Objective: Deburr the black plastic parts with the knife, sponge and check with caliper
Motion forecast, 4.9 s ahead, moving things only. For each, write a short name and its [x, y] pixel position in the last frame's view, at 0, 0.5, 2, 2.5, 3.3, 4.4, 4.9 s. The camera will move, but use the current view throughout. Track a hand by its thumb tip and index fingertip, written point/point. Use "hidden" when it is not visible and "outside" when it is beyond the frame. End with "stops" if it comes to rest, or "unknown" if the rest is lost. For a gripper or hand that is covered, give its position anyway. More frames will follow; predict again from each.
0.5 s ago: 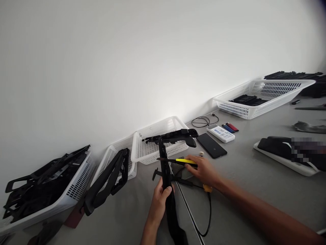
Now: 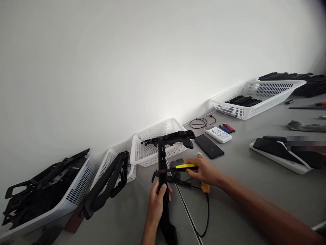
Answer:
long black plastic part: [163, 181] [160, 172] [155, 168] [155, 164] [152, 165] [153, 159] [153, 160]
yellow and black utility knife: [182, 168] [183, 161] [183, 168] [180, 168] [180, 170] [182, 167] [183, 170]
left hand: [166, 181]/[170, 180] [164, 180]/[163, 173] [162, 188]/[159, 173] [166, 186]/[155, 167] [159, 188]/[158, 174] [164, 186]/[163, 176] [164, 186]/[162, 174]
right hand: [187, 168]/[184, 168] [187, 163]/[185, 163] [188, 170]/[184, 170] [182, 171]/[178, 169] [184, 174]/[173, 171] [185, 170]/[182, 171] [187, 171]/[184, 174]

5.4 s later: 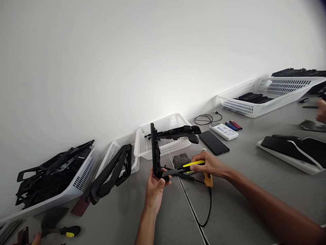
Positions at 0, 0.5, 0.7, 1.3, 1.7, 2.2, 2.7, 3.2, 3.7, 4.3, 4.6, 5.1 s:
long black plastic part: [156, 152] [156, 152] [156, 152] [156, 151] [156, 151] [157, 151] [160, 153] [162, 153] [164, 152] [162, 157] stops
yellow and black utility knife: [188, 166] [188, 167] [189, 164] [186, 168] [185, 166] [185, 167] [183, 169] [183, 167] [184, 159] [184, 164] [186, 159] [184, 162]
left hand: [163, 178]/[161, 168] [163, 177]/[161, 168] [163, 176]/[160, 167] [164, 176]/[161, 168] [164, 177]/[162, 169] [166, 176]/[163, 169] [172, 179]/[168, 173] [174, 178]/[170, 172] [173, 176]/[174, 176] [164, 172]/[164, 165] [162, 172]/[160, 163] [167, 175]/[168, 172]
right hand: [188, 167]/[194, 172] [189, 167]/[195, 171] [194, 166]/[191, 169] [195, 169]/[187, 170] [186, 171]/[185, 171] [188, 170]/[186, 171] [184, 172]/[182, 171] [185, 170]/[183, 170] [184, 161]/[184, 163] [184, 167]/[180, 166] [185, 161]/[182, 160] [184, 164]/[181, 163]

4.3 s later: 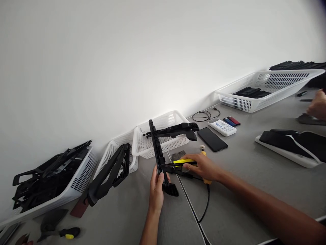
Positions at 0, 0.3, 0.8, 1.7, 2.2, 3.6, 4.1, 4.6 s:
long black plastic part: [159, 156] [158, 157] [160, 157] [167, 167] [166, 166] [166, 187] stops
yellow and black utility knife: [182, 163] [184, 158] [182, 160] [183, 164] [187, 151] [181, 166] [183, 161] [182, 159]
left hand: [162, 171]/[162, 164] [161, 171]/[158, 162] [166, 174]/[166, 171] [171, 175]/[174, 177] [168, 173]/[170, 165] [165, 173]/[165, 164] [166, 174]/[168, 169] [164, 173]/[166, 166]
right hand: [182, 165]/[179, 164] [183, 160]/[180, 158] [182, 163]/[179, 161] [183, 166]/[181, 166] [186, 153]/[185, 153] [182, 168]/[179, 168] [183, 163]/[180, 164] [182, 161]/[179, 161]

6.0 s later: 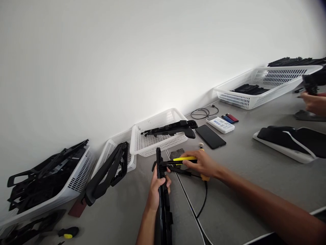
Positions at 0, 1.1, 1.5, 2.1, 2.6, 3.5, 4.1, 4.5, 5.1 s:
long black plastic part: [164, 201] [164, 204] [164, 205] [165, 207] [167, 205] stops
left hand: [165, 177]/[164, 165] [164, 174]/[163, 162] [164, 174]/[165, 164] [164, 174]/[167, 168] [167, 176]/[168, 170] [170, 177]/[169, 174] stops

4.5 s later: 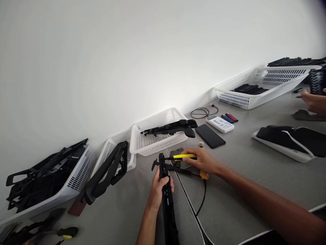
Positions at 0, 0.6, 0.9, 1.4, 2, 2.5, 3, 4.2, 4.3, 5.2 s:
long black plastic part: [168, 204] [167, 204] [165, 202] [167, 197] [167, 197] [167, 197] [168, 196] [164, 188] stops
left hand: [169, 175]/[169, 172] [169, 175]/[169, 172] [165, 174]/[165, 171] [169, 174]/[169, 171] [170, 178]/[170, 172] [169, 180]/[169, 168] [170, 181]/[169, 165] [166, 175]/[165, 164] [167, 176]/[166, 166] [165, 175]/[164, 163]
right hand: [182, 158]/[181, 159] [182, 159]/[181, 160] [183, 158]/[182, 159] [184, 151]/[183, 154] [184, 153]/[183, 155] [183, 158]/[182, 160] [182, 155]/[181, 157] stops

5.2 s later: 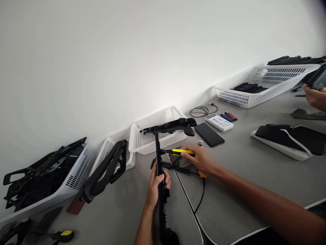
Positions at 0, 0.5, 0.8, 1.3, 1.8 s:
long black plastic part: [161, 186] [162, 186] [163, 184] [165, 184] [167, 179]
left hand: [163, 174]/[163, 162] [164, 173]/[164, 166] [165, 174]/[166, 169] [168, 174]/[167, 172] [170, 174]/[172, 168]

